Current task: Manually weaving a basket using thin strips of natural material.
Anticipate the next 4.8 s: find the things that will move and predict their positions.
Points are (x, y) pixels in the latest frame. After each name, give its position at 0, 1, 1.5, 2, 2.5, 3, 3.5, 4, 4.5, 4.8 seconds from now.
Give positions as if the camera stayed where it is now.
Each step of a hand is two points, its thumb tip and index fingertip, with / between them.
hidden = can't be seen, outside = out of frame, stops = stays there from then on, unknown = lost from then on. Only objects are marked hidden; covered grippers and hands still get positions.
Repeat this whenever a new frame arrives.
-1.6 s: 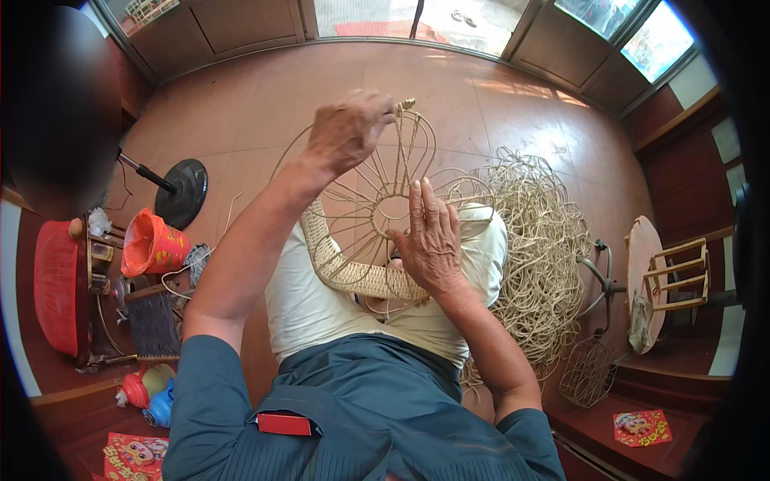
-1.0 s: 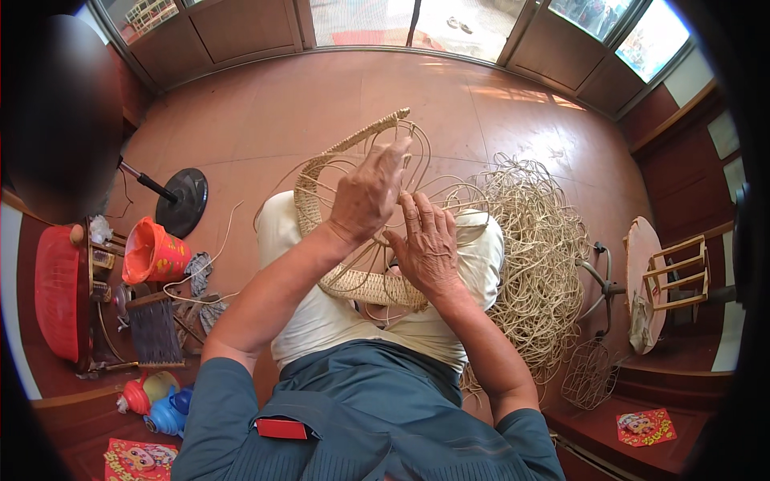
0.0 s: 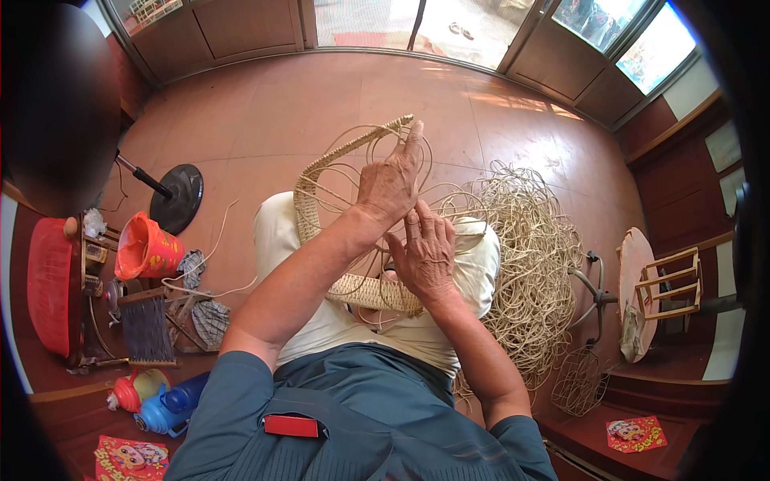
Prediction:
long tan weaving strand: (343, 168) (359, 190) (346, 168) (372, 209) (368, 203) (367, 188) (377, 139) (350, 225) (318, 199) (272, 213)
left hand: (412, 166)/(414, 119) (332, 191)/(332, 172) (318, 130)/(318, 117) (358, 188)/(358, 177) (370, 167)/(364, 164) (358, 160)/(348, 136) (371, 168)/(356, 127) (332, 243)/(329, 222) (265, 203)/(273, 195) (221, 209)/(227, 211)
right hand: (390, 235)/(407, 202) (405, 229)/(391, 201) (406, 235)/(394, 195) (404, 237)/(393, 196) (405, 236)/(393, 195) (405, 234)/(389, 196) (406, 231)/(390, 197) (382, 209)/(392, 186) (375, 209)/(399, 178) (372, 208)/(396, 178)

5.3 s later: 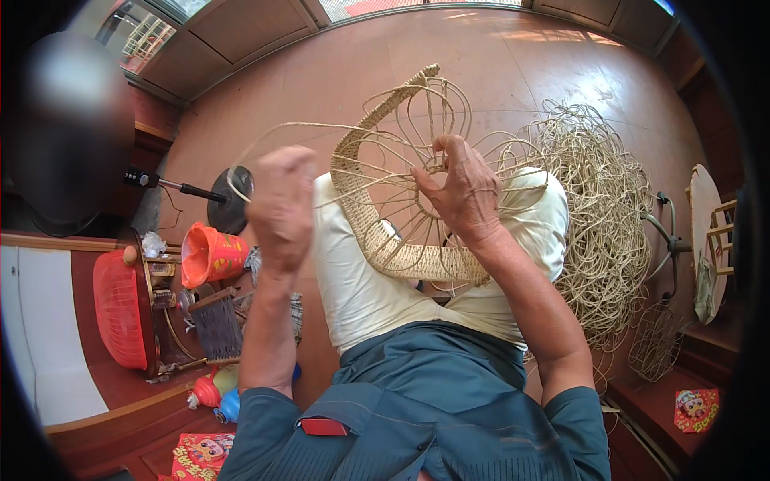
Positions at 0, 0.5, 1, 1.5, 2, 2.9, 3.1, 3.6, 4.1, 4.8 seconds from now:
long tan weaving strand: (298, 124) (320, 143) (292, 187) (350, 132) (401, 239) (319, 240) (321, 228) (307, 229) (321, 216) (283, 234)
left hand: (310, 169)/(305, 151) (361, 182)/(360, 172) (361, 172)/(374, 164) (372, 175)/(377, 168) (413, 268)/(409, 264) (308, 296)/(308, 287) (314, 255)/(302, 231) (278, 256)/(279, 254) (305, 236)/(294, 218) (223, 299)/(220, 295)
right hand: (420, 170)/(438, 145) (421, 171)/(439, 151) (421, 170)/(439, 152) (421, 171)/(440, 154) (421, 172)/(437, 151) (421, 171)/(426, 134) (423, 171)/(427, 134) (424, 168)/(430, 136) stops

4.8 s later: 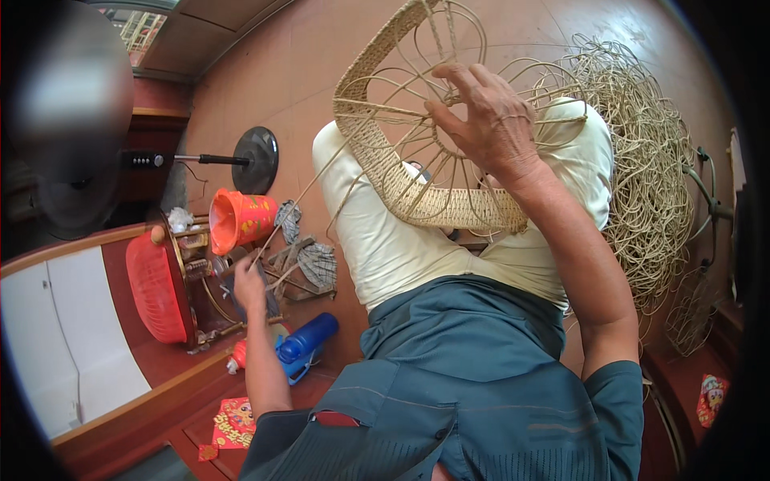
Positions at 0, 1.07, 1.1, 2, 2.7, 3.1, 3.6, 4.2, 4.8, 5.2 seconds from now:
partly woven wire-frame basket: (428, 118) (438, 124) stops
long tan weaving strand: (307, 189) (341, 138) (337, 139) (360, 241) (399, 146) (404, 146) (327, 155) (331, 149) stops
left hand: (251, 262)/(249, 258) (337, 162)/(329, 144) (330, 166)/(324, 148) (457, 185)/(454, 180) (387, 153)/(390, 142) (395, 151)/(392, 146) (461, 201)/(459, 189) (404, 187)/(405, 188) (410, 201)/(417, 180) (411, 193)/(414, 185)
right hand: (435, 100)/(438, 72) (441, 105)/(449, 75) (441, 105)/(449, 75) (448, 123)/(450, 91) (441, 128)/(455, 99) (443, 128)/(456, 100) (445, 141)/(456, 100) stops

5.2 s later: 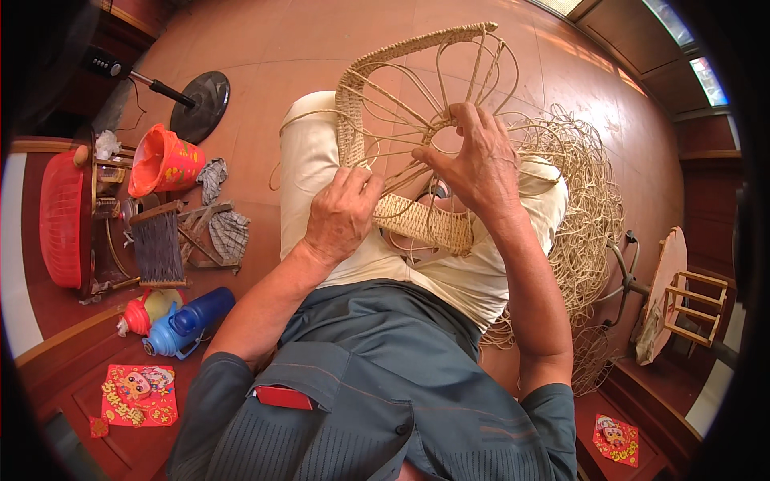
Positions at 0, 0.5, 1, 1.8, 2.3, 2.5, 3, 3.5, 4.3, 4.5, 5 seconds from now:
partly woven wire-frame basket: (427, 135) (433, 141) (444, 127) (527, 62) (539, 81) (537, 81) (510, 68) (454, 71) (434, 140) stops
long tan weaving strand: (310, 114) (301, 119) (306, 112) (366, 90) (308, 107) (287, 110) (360, 93) (346, 184) stops
left hand: (371, 189)/(378, 182) (457, 209)/(449, 207) (476, 208)/(470, 205) (325, 152)/(323, 148) (197, 204)/(195, 191) (154, 209)/(149, 207) (287, 101)/(281, 83) (300, 15)/(322, 25) (411, 7)/(400, 13) (420, 76)/(413, 67) (424, 114)/(420, 110)
right hand: (424, 153)/(451, 116) (466, 145)/(464, 99) (462, 126)/(431, 91) (535, 52)/(563, 24) (556, 80)/(586, 70) (557, 81)/(590, 74) (525, 64)/(576, 63) (467, 83)/(536, 69) (447, 165)/(455, 152) (447, 168)/(459, 152) (465, 168)/(488, 140)

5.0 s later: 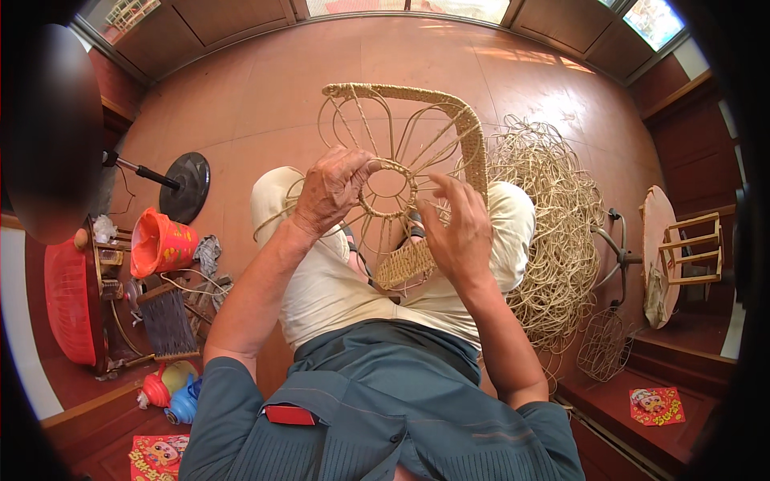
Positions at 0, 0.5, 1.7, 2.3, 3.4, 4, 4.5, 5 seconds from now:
partly woven wire-frame basket: (393, 183) (389, 212) (391, 208) (385, 208) (383, 212) (382, 213) (379, 211) (377, 209)
long tan weaving strand: (271, 219) (275, 242) (274, 176) (286, 166) (333, 132) (334, 170) (310, 200) (327, 209)
left hand: (376, 167)/(373, 164) (357, 195)/(361, 204) (380, 156)/(368, 128) (353, 202)/(350, 182) (347, 172)/(333, 157) (357, 197)/(345, 188) (280, 202)/(276, 191) (324, 215)/(328, 200)
right hand: (422, 204)/(436, 174) (406, 210)/(403, 185) (397, 209)/(388, 182) (400, 210)/(376, 188) (396, 217)/(368, 190) (389, 213)/(370, 191) (353, 206)/(369, 196) (354, 204)/(367, 195)

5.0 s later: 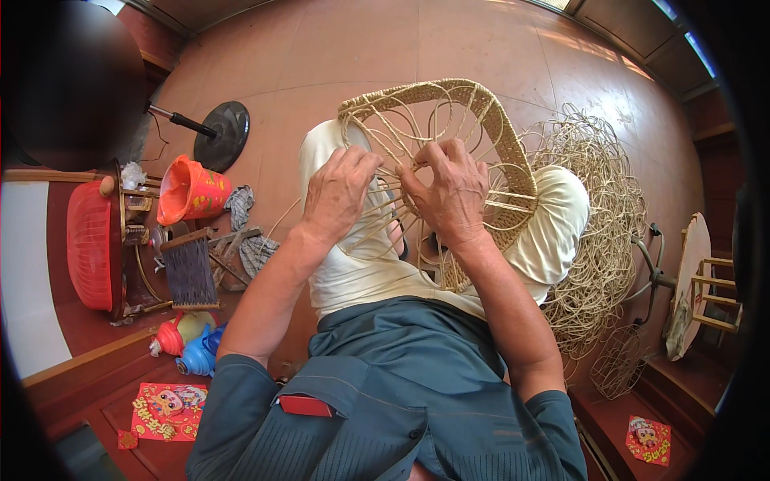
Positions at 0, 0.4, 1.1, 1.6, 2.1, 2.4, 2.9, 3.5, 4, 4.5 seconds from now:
partly woven wire-frame basket: (430, 178) (433, 178) (429, 178) (429, 180) (428, 182) (429, 180) (431, 179) (431, 186) (438, 173) (452, 162)
long tan weaving strand: (375, 171) (388, 188) (341, 176) (314, 176) (304, 187) (305, 188) (314, 183) (421, 259) (411, 250) (376, 220)
left hand: (370, 176)/(377, 161) (378, 197)/(385, 185) (313, 240)/(310, 209) (220, 231)/(213, 218) (360, 220)/(369, 200) (368, 227)/(374, 202) (366, 223)/(372, 208) (424, 309)/(423, 300) (403, 318)/(415, 300) (353, 293)/(358, 282)
right hand: (405, 169)/(420, 161) (409, 172)/(419, 151) (399, 186)/(416, 138) (397, 189)/(413, 140) (398, 191)/(415, 141) (401, 190)/(416, 141) (416, 180)/(429, 132) (409, 171)/(421, 164) (426, 166)/(433, 164) (444, 145)/(437, 92)

